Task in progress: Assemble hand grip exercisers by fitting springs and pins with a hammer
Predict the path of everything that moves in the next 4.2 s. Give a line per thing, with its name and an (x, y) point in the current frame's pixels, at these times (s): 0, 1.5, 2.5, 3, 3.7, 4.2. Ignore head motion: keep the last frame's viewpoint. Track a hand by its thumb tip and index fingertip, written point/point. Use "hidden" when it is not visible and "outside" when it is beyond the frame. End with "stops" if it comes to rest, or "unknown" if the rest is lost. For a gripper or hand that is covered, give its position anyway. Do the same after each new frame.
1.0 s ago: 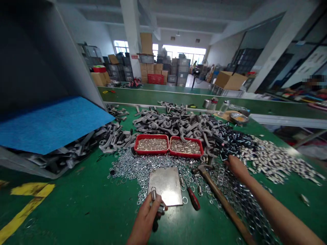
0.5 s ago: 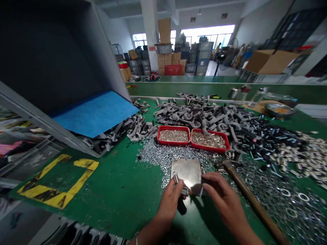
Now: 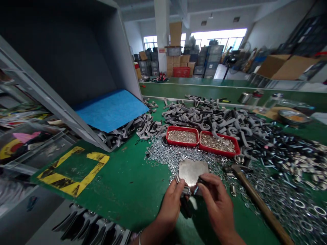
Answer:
adjusting bolt with black knob: (198, 186) (192, 195) (191, 199) (188, 200) (191, 202) hidden
left hand: (184, 180)/(188, 183) (179, 177)/(184, 184) (188, 189)/(188, 193) (185, 190)/(183, 196) (189, 193)/(188, 196) (191, 193)/(191, 197)
right hand: (200, 185)/(200, 180) (195, 200)/(194, 196) (194, 192)/(192, 217) (188, 203)/(187, 214) (195, 196)/(190, 227) (190, 206)/(186, 214)

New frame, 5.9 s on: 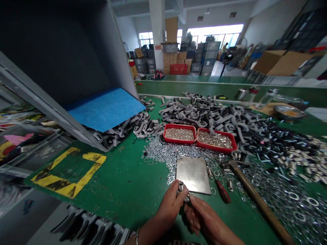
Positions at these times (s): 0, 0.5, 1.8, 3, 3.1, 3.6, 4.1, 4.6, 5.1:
grey grip handle with spring: (182, 193) (188, 197) (187, 195) (191, 176) stops
adjusting bolt with black knob: (187, 199) hidden (188, 204) (192, 182) stops
wooden-handled hammer: (252, 192) (252, 192) (252, 192) (252, 192) (252, 192) (252, 192) (252, 192) (252, 192) (242, 179)
left hand: (186, 188)/(186, 192) (192, 197)/(191, 199) (188, 206)/(187, 183) (191, 185)/(192, 169) (191, 185)/(192, 169) (189, 182)/(191, 168) (190, 183)/(191, 169) stops
right hand: (191, 195)/(185, 211) (189, 193)/(192, 195) (197, 183)/(199, 190) (208, 137)/(207, 137) (208, 140)/(207, 139) (189, 184)/(190, 186) (197, 204)/(198, 207) (193, 165)/(193, 168) (220, 170)/(221, 164)

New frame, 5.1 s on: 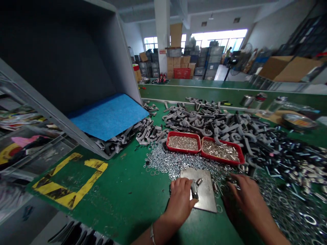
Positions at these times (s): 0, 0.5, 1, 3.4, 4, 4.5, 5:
grey grip handle with spring: (194, 189) (192, 187) (192, 187) hidden (192, 224) (194, 234) (194, 233)
grey hooked grip handle: hidden hidden hidden (157, 141) (177, 203) (181, 211) (181, 216)
wooden-handled hammer: (250, 199) (240, 194) (223, 191) (240, 197) stops
left hand: (196, 199)/(194, 182) (195, 198)/(187, 170) (195, 198)/(186, 168) (160, 148)/(160, 142) (183, 199)/(186, 205) (187, 212)/(189, 216) (186, 224)/(183, 208)
right hand: (226, 186)/(226, 178) (234, 195)/(230, 190) (210, 191)/(206, 191) unknown

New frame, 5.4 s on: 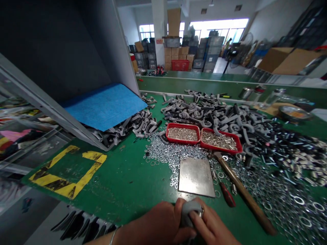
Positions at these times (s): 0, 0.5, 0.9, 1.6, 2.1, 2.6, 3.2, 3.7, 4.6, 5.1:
grey grip handle with spring: (196, 216) (195, 185) (197, 181) stops
grey hooked grip handle: (186, 213) (188, 166) (190, 172) (190, 172) (190, 172) (190, 172) (190, 171) (193, 168) hidden hidden
left hand: (190, 235)/(185, 213) (197, 180)/(189, 170) (207, 144)/(206, 145) (213, 138)/(212, 138) (214, 140)/(212, 140) (207, 138)/(208, 138) (189, 166)/(187, 168) (195, 168)/(192, 171) (201, 174)/(197, 174) (202, 174)/(197, 174)
right hand: (191, 212)/(188, 215) (199, 160)/(198, 156) (215, 139)/(217, 142) (215, 139)/(215, 141) (220, 150)/(219, 149) (208, 164)/(208, 168) (205, 167)/(201, 170) (207, 165)/(206, 167) (208, 169)/(205, 171) (205, 168)/(205, 171)

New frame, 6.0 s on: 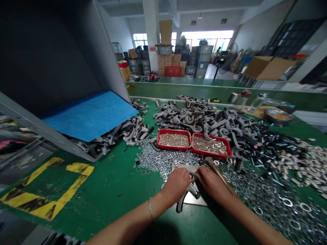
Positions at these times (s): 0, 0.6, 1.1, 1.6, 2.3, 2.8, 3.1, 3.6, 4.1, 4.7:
grey grip handle with spring: (189, 190) (189, 190) (189, 190) (188, 189) (192, 191) (192, 194) (188, 189) (179, 193) (176, 180) (180, 190)
grey hooked grip handle: (189, 173) (189, 174) (189, 174) (187, 173) (187, 175) (174, 182) (184, 179) (187, 190) (186, 188) (193, 196)
wooden-handled hammer: (228, 186) (228, 186) (228, 186) (228, 186) (232, 181) (230, 196) (231, 200) (240, 187) (242, 191) (242, 191)
red-handled awl: (219, 202) (219, 202) (219, 202) (219, 202) (219, 202) (219, 202) (219, 202) (219, 202) (219, 196) (204, 171)
left hand: (193, 181)/(189, 182) (192, 179)/(187, 180) (192, 179)/(188, 180) (189, 178)/(185, 181) (194, 197)/(195, 182) (184, 197)/(195, 180) (185, 194)/(182, 171) (189, 184)/(181, 166) (178, 181)/(181, 174) (185, 195)/(184, 183)
right hand: (198, 174)/(199, 178) (198, 170)/(200, 176) (197, 172)/(198, 177) (201, 175)/(200, 170) (223, 178)/(223, 178) (225, 199)/(215, 181) (224, 204)/(211, 185) (234, 187)/(226, 173) (223, 197)/(214, 187) (198, 172)/(199, 175)

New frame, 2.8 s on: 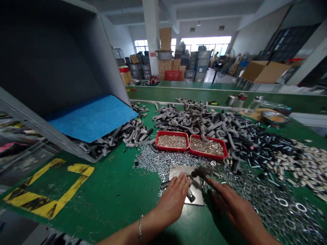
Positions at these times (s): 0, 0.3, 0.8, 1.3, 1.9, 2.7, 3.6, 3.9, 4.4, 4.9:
grey grip handle with spring: (189, 194) (185, 189) (176, 194) (173, 181) (177, 190) (177, 191) (178, 192) (179, 192) (177, 190) (179, 189)
adjusting bolt with black knob: (193, 199) (192, 199) hidden hidden hidden hidden hidden hidden hidden (170, 182)
grey hooked grip handle: (171, 182) (180, 179) (183, 190) (183, 189) (190, 197) (189, 197) (190, 196) (189, 197) (189, 194) (189, 191)
wooden-handled hammer: (222, 194) (221, 196) (233, 186) (235, 190) stops
red-handled awl: hidden hidden (214, 202) (214, 196) (199, 171) (198, 175) (204, 174) (195, 181) (197, 172) (204, 171)
left hand: (181, 197)/(191, 181) (181, 194)/(178, 171) (185, 184)/(178, 167) (175, 181)/(178, 174) (181, 195)/(181, 183) (181, 198)/(180, 182) (181, 199)/(180, 182) (181, 199)/(180, 182) (181, 192)/(180, 179) (171, 143)/(172, 143)
right hand: (219, 198)/(210, 181) (218, 202)/(205, 184) (229, 187)/(221, 174) (219, 196)/(210, 187) (194, 173)/(194, 175) (190, 176)/(191, 178) (195, 174)/(195, 175) (187, 181)/(188, 181) (188, 178)/(189, 181) (198, 157)/(196, 158)

